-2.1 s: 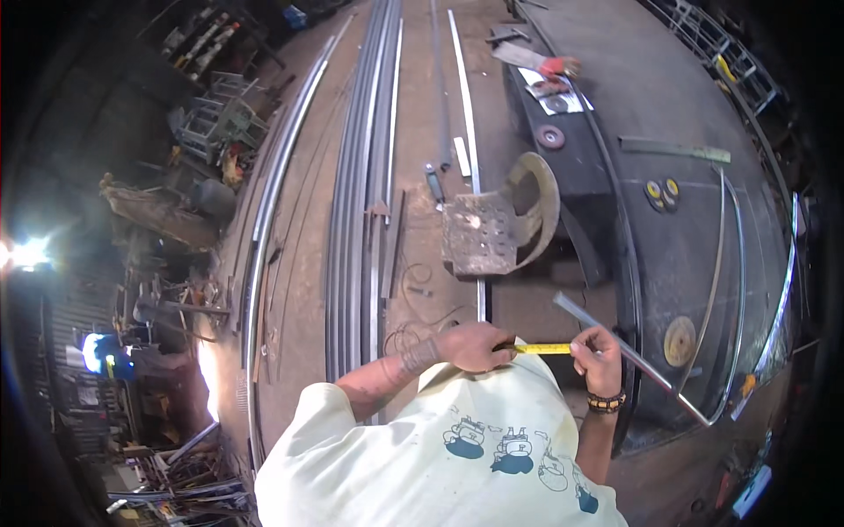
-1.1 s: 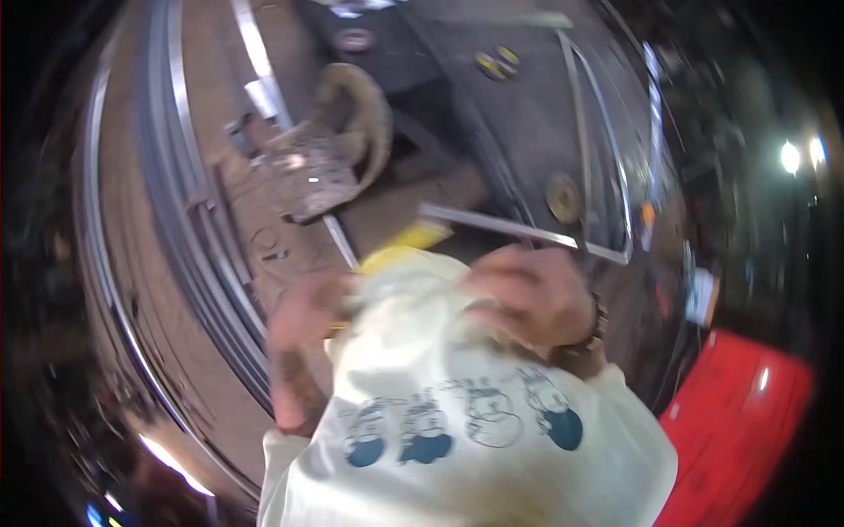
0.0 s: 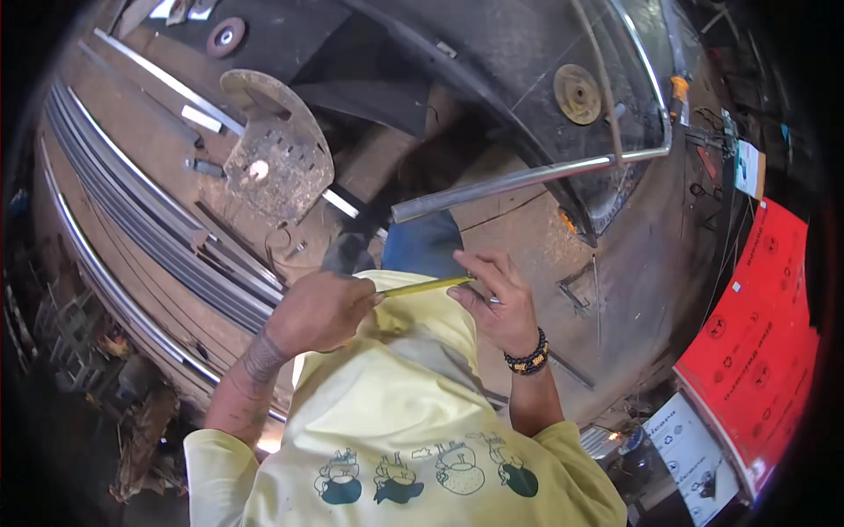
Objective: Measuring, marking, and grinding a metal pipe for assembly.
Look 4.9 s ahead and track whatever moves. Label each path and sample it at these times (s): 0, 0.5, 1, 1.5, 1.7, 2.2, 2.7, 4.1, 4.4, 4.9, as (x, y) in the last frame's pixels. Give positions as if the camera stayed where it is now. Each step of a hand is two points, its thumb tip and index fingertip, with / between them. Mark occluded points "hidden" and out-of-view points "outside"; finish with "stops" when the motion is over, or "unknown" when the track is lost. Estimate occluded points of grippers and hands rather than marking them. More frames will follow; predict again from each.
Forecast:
yellow tape measure: (346, 316) (350, 272) (341, 258) stops
white chalk stick: (493, 300) (476, 222) (485, 200) (484, 194) (484, 189) (473, 123) (434, 148) (412, 191) (411, 195) (410, 200)
left hand: (375, 303)/(360, 303) (380, 244)/(369, 234) (388, 226)/(384, 233) (393, 222)/(384, 242) (396, 221)/(385, 249) stops
right hand: (455, 292)/(462, 256) (456, 228)/(465, 218) (458, 210)/(470, 200) (458, 206)/(471, 194) (458, 205)/(470, 189) (470, 127)/(459, 118) (438, 154)/(428, 148) (416, 193)/(412, 196) (413, 194)/(413, 200) (412, 199)/(412, 204)

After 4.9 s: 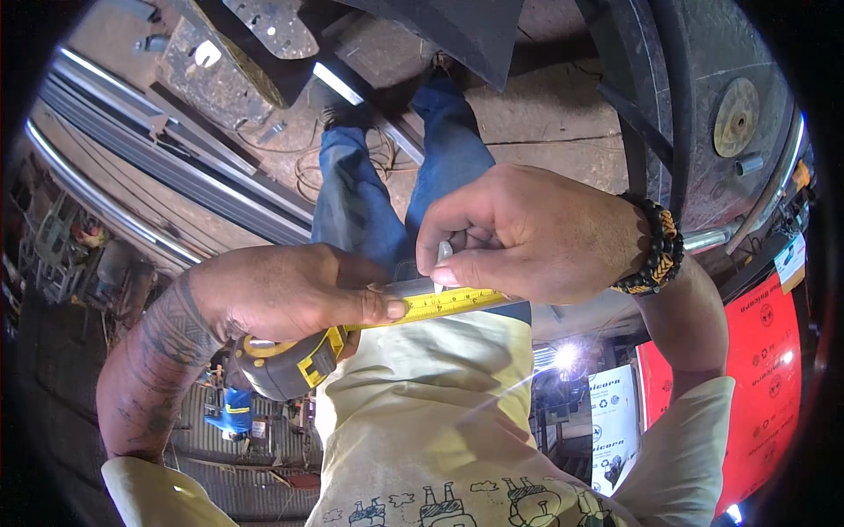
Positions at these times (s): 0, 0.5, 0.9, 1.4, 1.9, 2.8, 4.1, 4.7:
yellow tape measure: (293, 364) (289, 364) (289, 364) (293, 364) (293, 366) (295, 352) (408, 124) (677, 288)
white chalk stick: (442, 263) (438, 260) (438, 260) (442, 262) (437, 253) (496, 171) outside hidden
left hand: (408, 319)/(380, 308) (406, 319)/(374, 310) (414, 307)/(366, 331) (409, 314)/(371, 324) (409, 307)/(365, 335) (408, 321)/(369, 332) outside/(451, 526) (602, 421)/(630, 419)
right hand: (446, 278)/(443, 266) (438, 274)/(440, 267) (437, 270)/(439, 267) (439, 274)/(438, 276) (440, 270)/(439, 272) (503, 186)/(494, 174) (453, 512)/(486, 473) (685, 410)/(680, 401)

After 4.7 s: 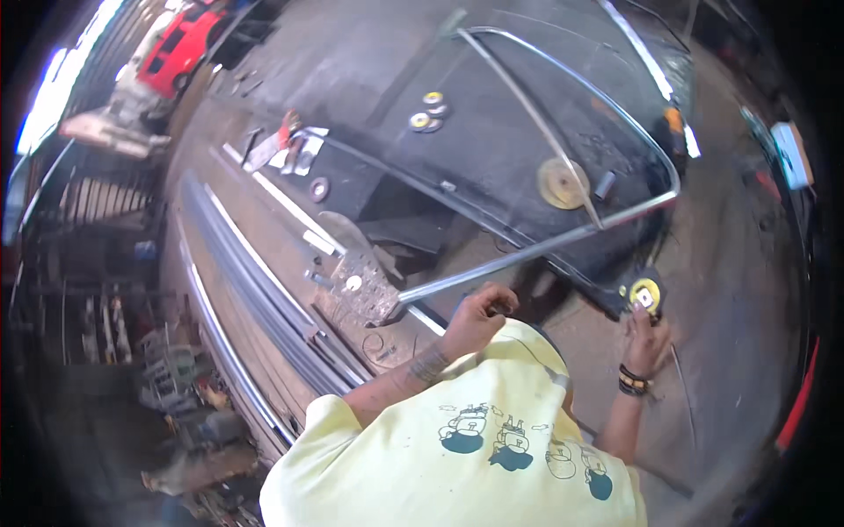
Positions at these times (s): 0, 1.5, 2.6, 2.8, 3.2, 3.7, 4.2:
yellow tape measure: (644, 294) (470, 166) stops
grey sandpaper strip: hidden hidden (659, 264) (691, 255) (737, 270) (723, 308) (671, 379)
left hand: (497, 317)/(511, 303) (650, 278)/(654, 268) (661, 268)/(656, 260) (694, 259)/(688, 245) (737, 272)/(734, 255) (725, 310)/(719, 303) (658, 399)/(638, 402)
right hand: (641, 301)/(636, 306) (639, 351)/(632, 359) (668, 343)/(666, 349) (657, 343)/(655, 350) (728, 299)/(717, 301) (724, 282)/(720, 295) (693, 362)/(686, 359)

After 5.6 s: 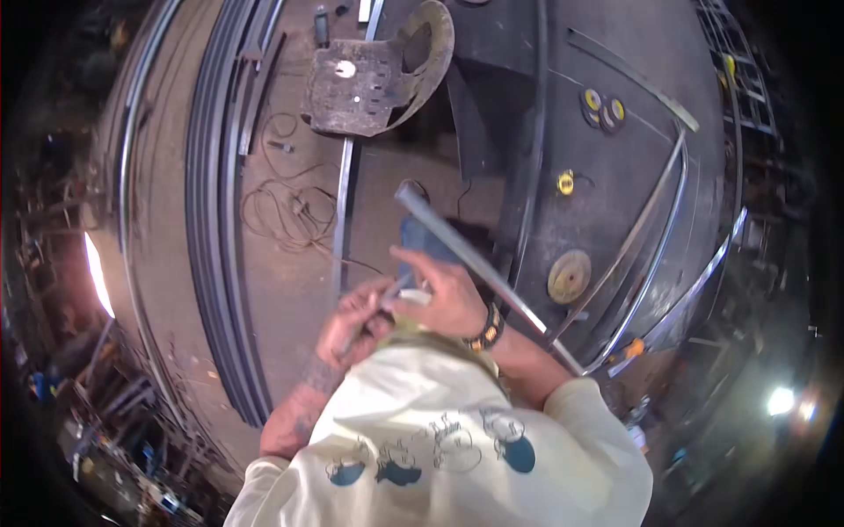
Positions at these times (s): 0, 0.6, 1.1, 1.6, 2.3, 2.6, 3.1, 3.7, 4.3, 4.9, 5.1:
white chalk stick: (414, 295) (457, 240) (484, 204) (458, 205) (451, 213) (455, 214) (457, 208) (471, 207) stops
grey sandpaper strip: (393, 292) (384, 267) (385, 270) (413, 242) (420, 230) (429, 230) (435, 227) (432, 217) stops
left hand: (377, 299)/(391, 281) (387, 272)/(380, 255) (380, 263)/(380, 268) (407, 237)/(409, 228) (420, 242)/(403, 228) (425, 234)/(410, 224) (432, 226)/(421, 213) (438, 222)/(432, 203) stops
right hand: (394, 297)/(398, 266) (396, 260)/(414, 258) (456, 203)/(455, 198) (433, 205)/(429, 202) (425, 225)/(425, 217) (428, 226)/(429, 216) (437, 226)/(433, 211) (443, 218)/(449, 212) (442, 211)/(446, 207) stops

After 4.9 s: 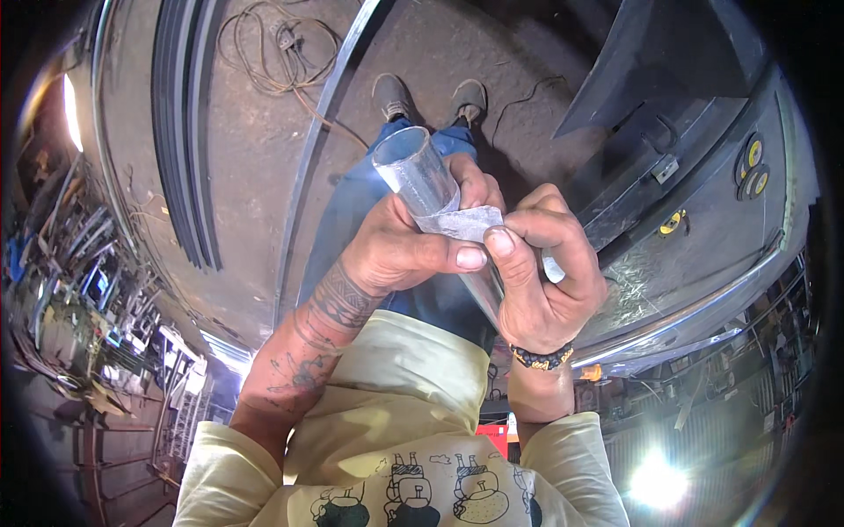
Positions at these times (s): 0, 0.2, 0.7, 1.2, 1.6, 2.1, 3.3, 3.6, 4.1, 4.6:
white chalk stick: (551, 267) (550, 254) (532, 236) (519, 233) (517, 232) (499, 180) hidden hidden hidden hidden
grey sandpaper strip: (462, 221) (461, 216) (440, 213) (433, 210) (430, 208) (413, 205) (424, 214) stops
left hand: (474, 262)/(462, 205) (463, 261)/(469, 199) (456, 251)/(442, 184) (443, 226)/(447, 180) (427, 214)/(436, 180) (471, 227)/(447, 182) (447, 250)/(436, 194) (436, 260)/(428, 200) (417, 269)/(410, 209) (419, 264)/(418, 208)
right hand: (484, 234)/(505, 229) (486, 217)/(501, 214) (466, 211)/(480, 206) (464, 211)/(480, 203) (460, 212)/(479, 199) (453, 200)/(460, 166) (423, 285)/(467, 251) (421, 283)/(469, 251) (418, 283)/(466, 251) (426, 278)/(485, 242)

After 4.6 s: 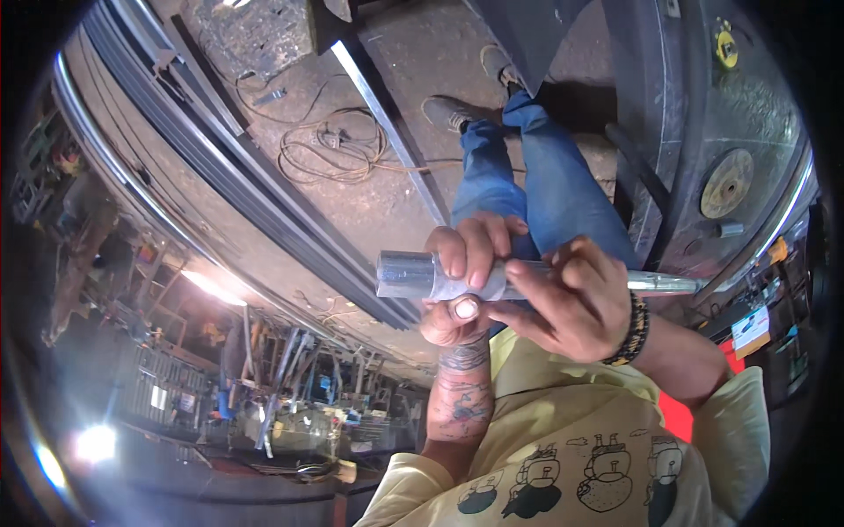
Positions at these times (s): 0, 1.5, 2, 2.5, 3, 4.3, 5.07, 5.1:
white chalk stick: hidden (473, 228) (443, 248) (448, 260) (462, 265) (456, 265) (448, 255) (447, 255)
grey sandpaper strip: (451, 279) (462, 261) (470, 264) (499, 245) (514, 230) (493, 256) (472, 310) (469, 308)
left hand: (470, 317)/(452, 272) (477, 236)/(512, 238) (487, 233)/(490, 225) (520, 218)/(502, 209) (536, 211)/(499, 206) (521, 225)/(503, 218) (494, 292)/(483, 254) (486, 294)/(477, 253)
right hand: (510, 304)/(517, 267) (509, 216)/(457, 209) (464, 237)/(447, 228) (480, 253)/(447, 254) (489, 262)/(451, 266) (478, 252)/(457, 245) (480, 233)/(448, 234) (477, 234)/(447, 235)

